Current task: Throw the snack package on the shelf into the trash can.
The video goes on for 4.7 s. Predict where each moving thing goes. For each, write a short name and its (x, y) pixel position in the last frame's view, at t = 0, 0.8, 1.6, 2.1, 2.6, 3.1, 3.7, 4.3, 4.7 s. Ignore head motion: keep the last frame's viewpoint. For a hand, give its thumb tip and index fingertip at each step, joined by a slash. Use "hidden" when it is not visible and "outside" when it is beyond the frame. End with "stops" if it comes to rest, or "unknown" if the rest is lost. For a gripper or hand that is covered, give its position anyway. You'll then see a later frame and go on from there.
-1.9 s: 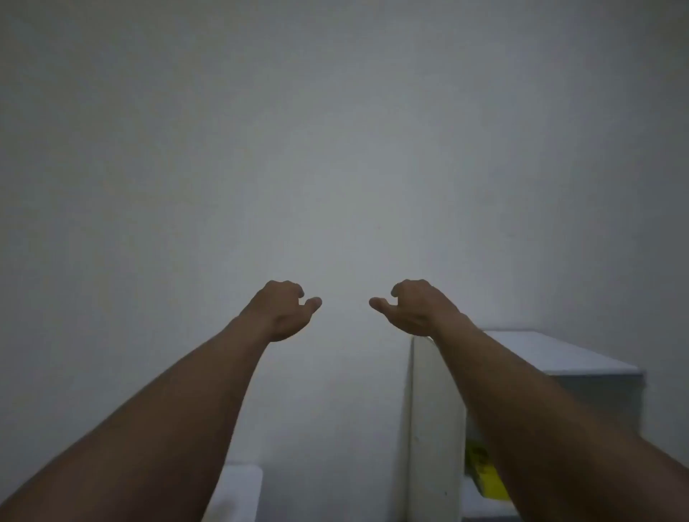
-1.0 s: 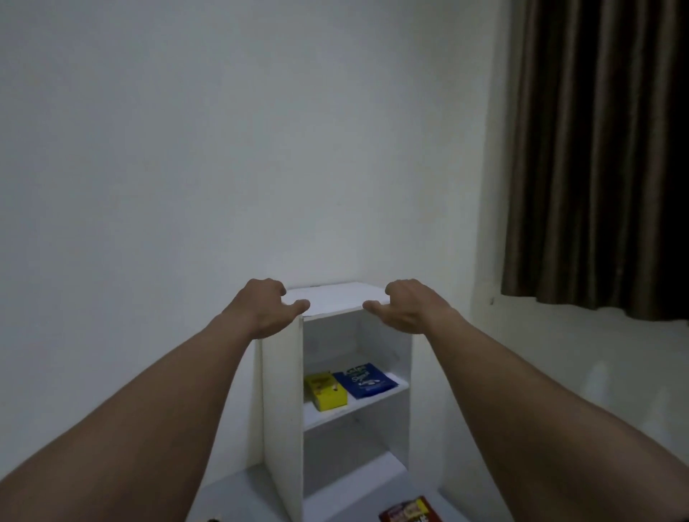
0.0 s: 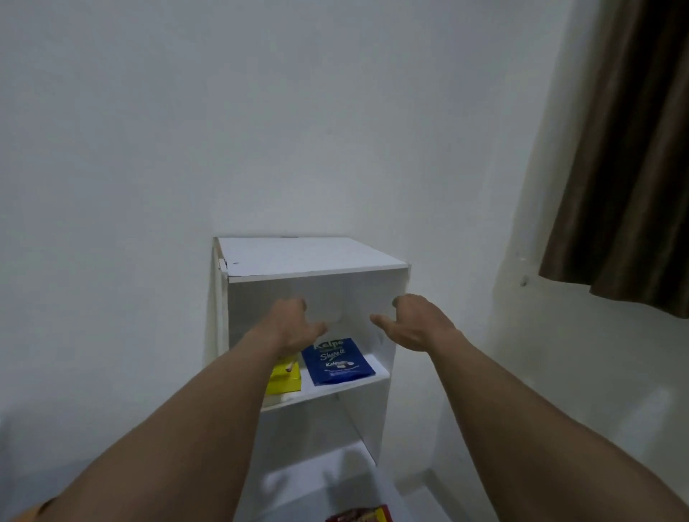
yellow snack box: (284, 375) (284, 375) (273, 368) (282, 353) (336, 360) (481, 432) outside outside outside
blue Kalpa snack pouch: (337, 361) (337, 361) (334, 366) (350, 348) (420, 358) (590, 476) outside outside hidden
left hand: (328, 324)/(305, 310) (300, 339)/(276, 324) (286, 348)/(265, 322) (291, 329)/(282, 313) (337, 338)/(337, 308) (497, 410)/(487, 373) outside outside outside
right hand: (370, 314)/(390, 314) (333, 342)/(338, 332) (340, 342)/(331, 332) (351, 322)/(336, 311) (433, 329)/(412, 308) (618, 444)/(591, 412) outside outside outside

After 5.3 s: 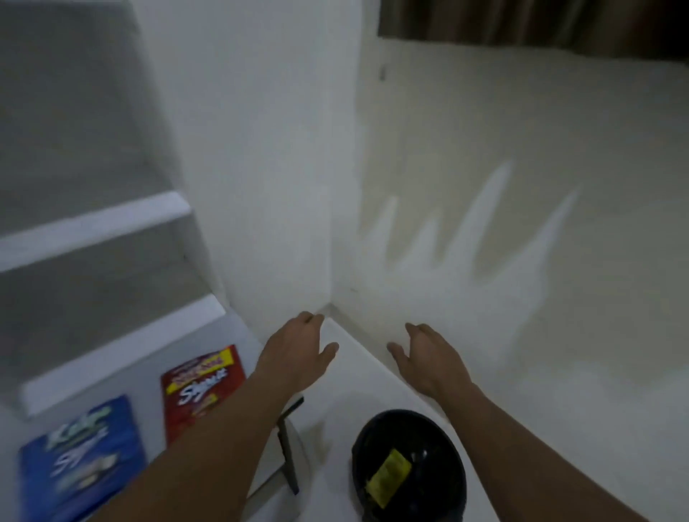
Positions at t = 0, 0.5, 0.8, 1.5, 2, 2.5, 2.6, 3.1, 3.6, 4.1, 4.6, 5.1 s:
blue Kalpa snack pouch: (82, 460) (82, 460) (82, 460) (82, 460) (82, 448) outside outside (89, 328) (387, 369) (403, 414) (401, 457) (420, 492)
red Beng-Beng snack pouch: (201, 390) (201, 390) (201, 390) (201, 390) (196, 395) (170, 343) (169, 332) (294, 328) (474, 390) (447, 437) hidden hidden
left hand: (336, 336)/(319, 309) (92, 393)/(56, 357) (46, 415)/(8, 400) (103, 440)/(42, 425) (62, 450)/(37, 445) (1, 382)/(5, 351) outside (129, 288)/(142, 232) (360, 333)/(375, 300) (382, 397)/(392, 382) (402, 440)/(397, 418) (373, 389)/(357, 367)
right hand: (392, 341)/(409, 329) (213, 326)/(246, 304) (153, 348)/(184, 325) (195, 397)/(202, 347) (202, 376)/(201, 353) (181, 330)/(158, 313) (181, 312)/(155, 285) (320, 276)/(300, 227) (486, 360)/(478, 319) (453, 422)/(451, 397) (448, 441)/(445, 430) (434, 375)/(440, 360)

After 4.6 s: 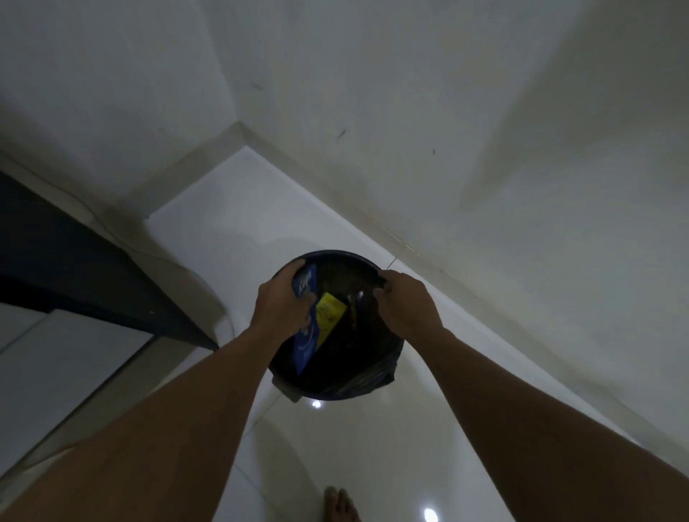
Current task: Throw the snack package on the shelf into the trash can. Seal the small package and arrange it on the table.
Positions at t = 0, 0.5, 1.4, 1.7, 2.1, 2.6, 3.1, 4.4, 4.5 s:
blue Kalpa snack pouch: (305, 321) (273, 423) hidden hidden hidden hidden hidden hidden hidden
left hand: (310, 295)/(304, 265) (127, 209)/(106, 160) unknown
right hand: (381, 288)/(379, 274) (306, 154)/(339, 124) unknown

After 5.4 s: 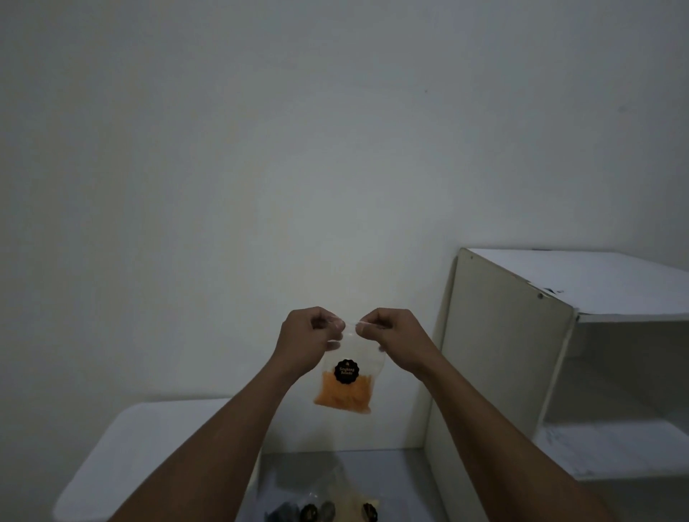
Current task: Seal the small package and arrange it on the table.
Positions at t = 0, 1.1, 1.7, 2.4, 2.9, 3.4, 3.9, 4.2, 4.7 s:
small clear bag of orange snacks: (347, 376) (336, 365) (340, 360) (343, 361) (349, 362) (347, 367) (335, 364) (328, 364) (345, 367)
left hand: (340, 324)/(339, 328) (346, 313)/(347, 317) (338, 308)/(340, 315) (339, 309)/(341, 313) (337, 310)/(339, 314) (336, 312)/(340, 316) (331, 311)/(334, 316) (328, 312)/(331, 320) (336, 317)/(335, 327)

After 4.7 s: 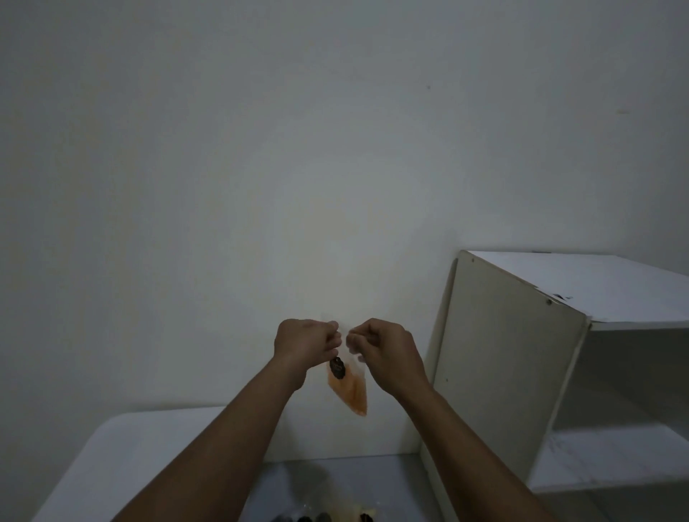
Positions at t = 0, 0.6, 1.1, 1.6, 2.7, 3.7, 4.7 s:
small clear bag of orange snacks: (346, 377) (330, 372) (325, 382) (338, 398) (311, 447) (306, 455) (306, 455)
small clear bag of dark cookies: (289, 518) (289, 518) (289, 518) (289, 518) (289, 518) (305, 517) (337, 429)
left hand: (335, 324)/(334, 334) (338, 333)/(342, 335) (328, 336)/(333, 339) (320, 390)/(328, 387) (291, 450)/(286, 443) (296, 493)/(302, 493) (324, 366)/(325, 369)
right hand: (354, 337)/(349, 341) (355, 338)/(351, 346) (338, 343)/(339, 348) (353, 369)/(349, 361) (329, 445)/(325, 445) (323, 511)/(341, 504) (354, 372)/(349, 379)

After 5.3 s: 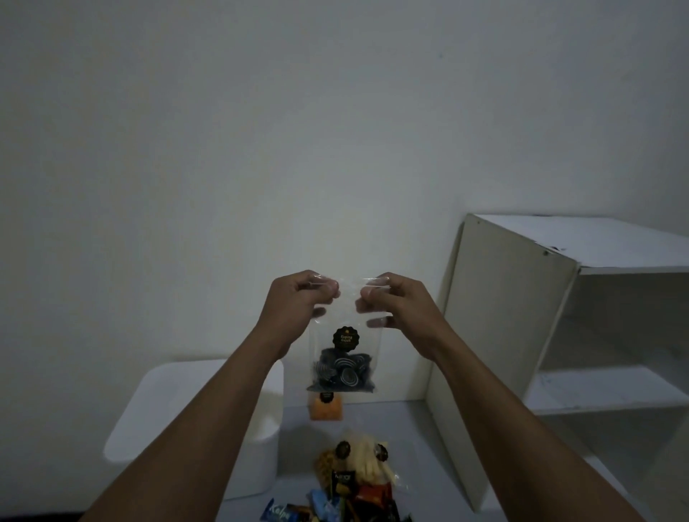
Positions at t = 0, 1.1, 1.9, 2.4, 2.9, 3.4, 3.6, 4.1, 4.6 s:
small clear bag of dark cookies: (346, 346) (352, 310) (373, 312) (353, 309) (351, 311) (362, 328) (359, 325) (359, 341) (356, 351)
left hand: (335, 286)/(336, 290) (343, 249)/(342, 257) (348, 250)/(351, 254) (351, 252)/(352, 256) (350, 246)/(352, 254) (357, 263)/(357, 273) (358, 271)/(361, 273) (353, 288)/(356, 290) (342, 302)/(341, 298)
right hand: (366, 292)/(364, 294) (379, 255)/(382, 261) (385, 253)/(383, 256) (372, 255)/(372, 257) (376, 260)/(374, 266) (374, 274)/(369, 272) (368, 268)/(368, 279) (373, 292)/(365, 297) (380, 324)/(372, 321)

